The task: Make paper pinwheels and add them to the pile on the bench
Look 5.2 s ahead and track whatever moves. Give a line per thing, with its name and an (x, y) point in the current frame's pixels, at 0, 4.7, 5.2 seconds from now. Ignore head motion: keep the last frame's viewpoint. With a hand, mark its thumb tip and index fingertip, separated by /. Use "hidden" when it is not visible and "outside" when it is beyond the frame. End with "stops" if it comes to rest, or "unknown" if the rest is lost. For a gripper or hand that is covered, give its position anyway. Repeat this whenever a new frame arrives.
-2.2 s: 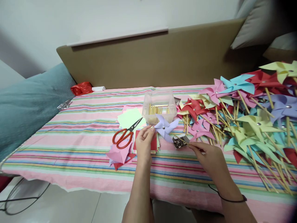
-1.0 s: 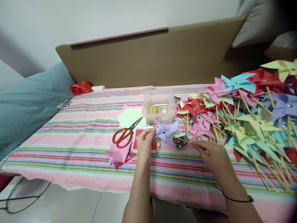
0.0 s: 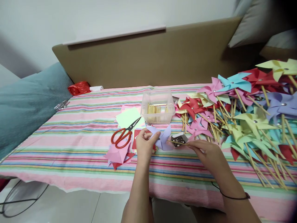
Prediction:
right hand: (191, 145)/(185, 145) (153, 144)/(151, 148) (156, 138)/(157, 143)

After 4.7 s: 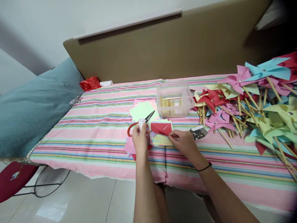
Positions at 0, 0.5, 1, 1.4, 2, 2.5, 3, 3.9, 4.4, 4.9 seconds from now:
red pinwheel paper: (161, 129) (165, 126) (191, 118) (231, 146) (248, 163) (255, 165) hidden hidden hidden hidden
right hand: (171, 136)/(169, 139) (175, 130)/(175, 135) (201, 125)/(201, 128) (249, 159)/(244, 160) (272, 179)/(266, 179) (264, 185)/(266, 184) unknown

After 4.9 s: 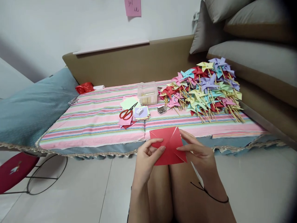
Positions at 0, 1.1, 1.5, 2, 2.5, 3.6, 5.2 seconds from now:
red pinwheel paper: (168, 146) (167, 146) (168, 149) (168, 149) (164, 144) (165, 164) (167, 162)
left hand: (164, 147)/(162, 140) (164, 151)/(166, 140) (165, 152)/(166, 141) (165, 148)/(166, 143) (163, 145)/(161, 141) (160, 149)/(156, 141) (163, 153)/(159, 150)
right hand: (181, 148)/(178, 150) (172, 147)/(173, 147) (173, 151)/(176, 154) (171, 151)/(175, 151) (170, 147)/(178, 134) (168, 160)/(170, 143) unknown

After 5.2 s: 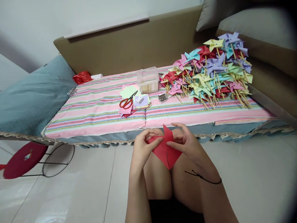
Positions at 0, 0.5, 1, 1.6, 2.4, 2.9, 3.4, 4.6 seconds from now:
red pinwheel paper: (166, 146) (166, 144) (166, 140) (165, 138) (166, 137) (166, 138) (165, 139) (168, 135)
left hand: (163, 138)/(159, 136) (165, 135)/(160, 135) (160, 131)/(151, 124) (164, 131)/(148, 121) (166, 134)/(151, 122) (166, 136)/(152, 127) (164, 136)/(151, 127) (163, 133)/(156, 127)

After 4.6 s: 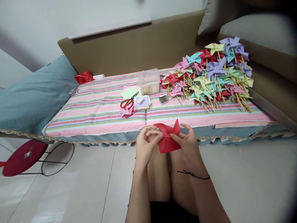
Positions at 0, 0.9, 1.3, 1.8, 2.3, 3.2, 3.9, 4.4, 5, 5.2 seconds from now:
red pinwheel paper: (168, 136) (168, 138) (167, 137) (167, 137) (167, 137) (167, 137) (169, 138) (167, 137) (166, 139) (160, 135)
left hand: (163, 134)/(157, 129) (167, 136)/(153, 130) (166, 135)/(152, 130) (166, 134)/(151, 130) (166, 135)/(151, 131) (166, 135)/(150, 130) (168, 135)/(153, 130) (165, 134)/(150, 130) (165, 136)/(150, 130) (158, 132)/(145, 129)
right hand: (171, 133)/(181, 125) (170, 135)/(180, 125) (169, 135)/(180, 126) (170, 135)/(179, 125) (169, 134)/(180, 122) (169, 134)/(179, 122) (171, 134)/(182, 123) (171, 134)/(180, 122) (170, 136)/(177, 124) (182, 131)/(183, 120)

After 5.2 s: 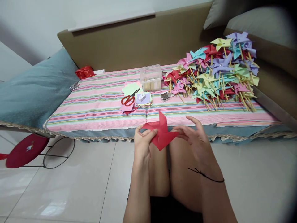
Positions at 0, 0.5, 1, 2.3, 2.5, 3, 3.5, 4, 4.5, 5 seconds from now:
red pinwheel paper: (161, 132) (159, 128) (162, 127) (168, 127) (167, 127) (167, 127) (170, 131) (163, 134) (151, 126) (149, 123)
left hand: (159, 129)/(146, 125) (156, 126)/(144, 125) (160, 127)/(144, 124) (167, 128)/(150, 127) (165, 128)/(149, 126) (166, 128)/(149, 127) (163, 131)/(155, 125) (162, 133)/(151, 125) (149, 123)/(139, 122) (147, 120)/(139, 121)
right hand: (184, 128)/(184, 118) (167, 143)/(164, 140) (168, 133)/(168, 134) (170, 128)/(173, 130) (170, 129)/(179, 124) (170, 129)/(188, 118) (171, 131)/(178, 116) (166, 135)/(168, 118) (163, 106)/(164, 103) (164, 97)/(162, 99)

